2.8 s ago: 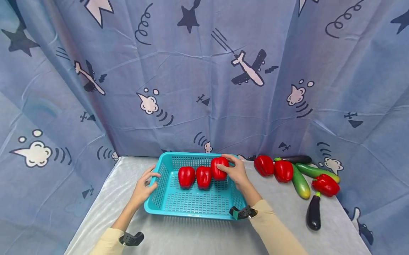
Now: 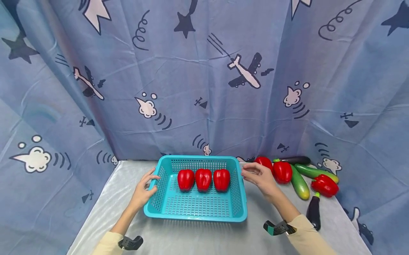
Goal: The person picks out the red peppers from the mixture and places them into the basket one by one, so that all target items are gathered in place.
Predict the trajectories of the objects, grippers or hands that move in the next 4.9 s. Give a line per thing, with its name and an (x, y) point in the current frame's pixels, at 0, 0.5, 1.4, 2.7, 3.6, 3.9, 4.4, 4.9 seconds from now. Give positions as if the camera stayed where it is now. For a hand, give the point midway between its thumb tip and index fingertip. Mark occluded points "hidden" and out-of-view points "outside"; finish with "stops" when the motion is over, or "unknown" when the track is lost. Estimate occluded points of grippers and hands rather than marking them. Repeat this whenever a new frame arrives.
right hand: (250, 169) (267, 174) (281, 169) (265, 157) (266, 159) stops

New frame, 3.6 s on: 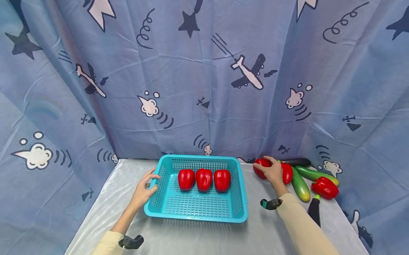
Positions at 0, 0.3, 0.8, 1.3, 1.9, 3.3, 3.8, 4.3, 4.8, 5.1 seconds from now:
red bell pepper: (263, 168) (262, 168) (262, 167) (260, 167) (258, 168) (265, 170) (266, 174) (264, 177) (253, 174) (243, 171)
right hand: (267, 160) (267, 162) (266, 160) (266, 163) (265, 164) (276, 166) (278, 171) (276, 174) (264, 170) (253, 167)

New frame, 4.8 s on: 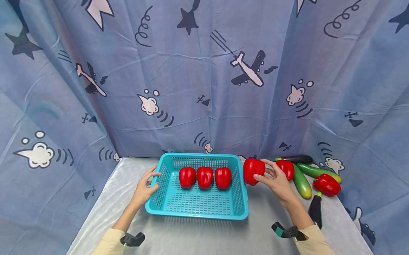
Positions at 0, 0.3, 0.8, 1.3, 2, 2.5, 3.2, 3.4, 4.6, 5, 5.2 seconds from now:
red bell pepper: (254, 171) (243, 169) (224, 168) (206, 173) (193, 183) (189, 189) (186, 197) stops
right hand: (265, 167) (254, 165) (234, 163) (215, 166) (202, 177) (197, 183) (194, 192) (193, 194) (194, 192) (202, 188) (205, 187)

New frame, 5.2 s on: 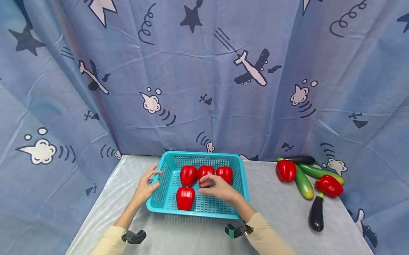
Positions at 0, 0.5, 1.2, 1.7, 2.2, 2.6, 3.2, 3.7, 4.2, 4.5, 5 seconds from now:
right hand: (207, 186) (223, 179) (250, 175) (277, 172) (295, 170) (302, 167) (301, 165) (297, 163) (293, 162) stops

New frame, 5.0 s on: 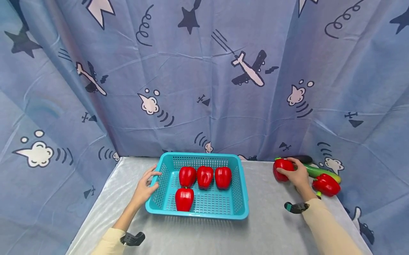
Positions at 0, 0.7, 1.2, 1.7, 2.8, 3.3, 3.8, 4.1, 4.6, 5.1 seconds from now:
red bell pepper: (283, 170) (281, 168) (277, 168) (274, 169) (254, 168) (238, 169) (225, 174) (220, 177) (212, 183) (207, 191)
right hand: (291, 163) (290, 161) (287, 161) (285, 161) (262, 162) (245, 163) (233, 167) (227, 170) (219, 175) (214, 183)

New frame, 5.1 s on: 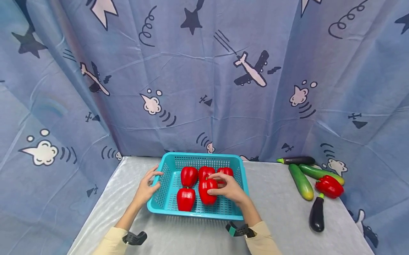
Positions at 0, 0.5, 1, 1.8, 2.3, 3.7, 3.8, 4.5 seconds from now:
red bell pepper: (208, 191) (207, 199) stops
right hand: (215, 183) (215, 191) (213, 195) (212, 193) (222, 184) (269, 181) (276, 183) (318, 189)

